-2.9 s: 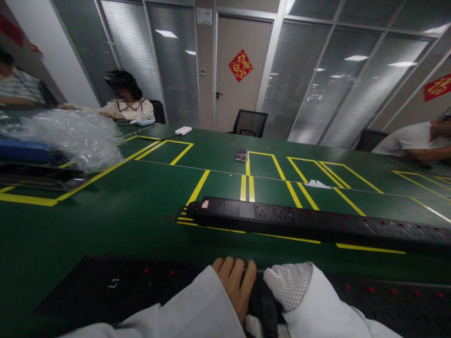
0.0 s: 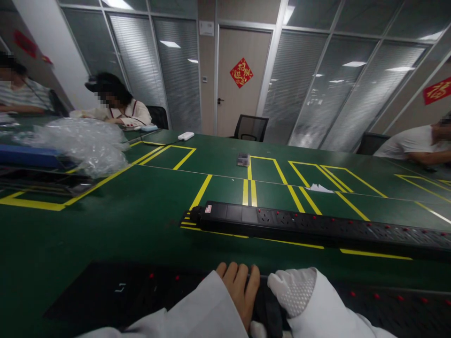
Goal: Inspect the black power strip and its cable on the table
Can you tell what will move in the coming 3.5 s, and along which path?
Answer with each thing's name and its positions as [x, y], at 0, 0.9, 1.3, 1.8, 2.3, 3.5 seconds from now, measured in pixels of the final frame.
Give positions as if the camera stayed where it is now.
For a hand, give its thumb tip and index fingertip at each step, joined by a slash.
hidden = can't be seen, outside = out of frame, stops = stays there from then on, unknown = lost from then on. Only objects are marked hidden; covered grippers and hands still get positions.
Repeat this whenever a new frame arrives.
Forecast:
right hand: [275, 274]/[276, 287] [277, 278]/[276, 287] [277, 279]/[276, 286] [264, 291]/[267, 273] [276, 277]/[274, 285] [273, 286]/[276, 288]

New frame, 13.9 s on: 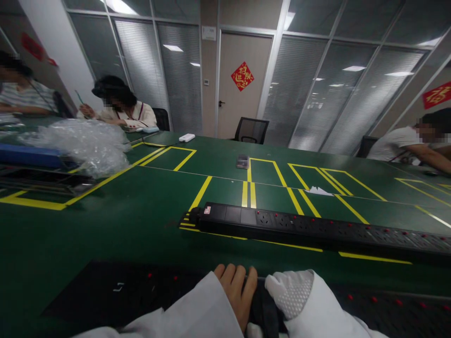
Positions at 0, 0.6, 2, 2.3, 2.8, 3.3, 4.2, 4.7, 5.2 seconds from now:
long black power strip: [261, 284] [261, 283] [261, 284] [262, 283] [262, 285] [262, 283] [288, 305] [279, 300] [275, 302]
black plug with cable: [267, 310] [267, 308] [268, 309] [268, 308] [268, 311] [267, 309] [380, 283] [309, 301] [302, 311]
left hand: [243, 272]/[253, 267] [243, 271]/[253, 266] [242, 273]/[253, 266] [242, 272]/[253, 267] [242, 272]/[253, 267] [243, 273]/[253, 266] [263, 334]/[253, 263] [259, 329]/[253, 262] [264, 337]/[253, 264]
right hand: [274, 283]/[274, 288] [277, 277]/[273, 286] [275, 278]/[275, 289] [274, 277]/[274, 288] [267, 285]/[273, 283] [262, 291]/[265, 270] [345, 266]/[330, 252] [291, 281]/[289, 274] [284, 292]/[286, 286]

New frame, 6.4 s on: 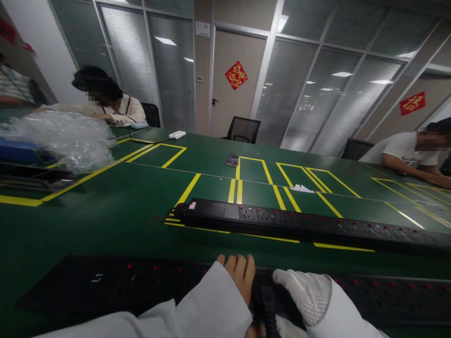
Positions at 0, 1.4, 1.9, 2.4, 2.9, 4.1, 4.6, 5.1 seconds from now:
long black power strip: [263, 278] [231, 275] stops
left hand: [243, 267]/[250, 257] [218, 269]/[227, 261] stops

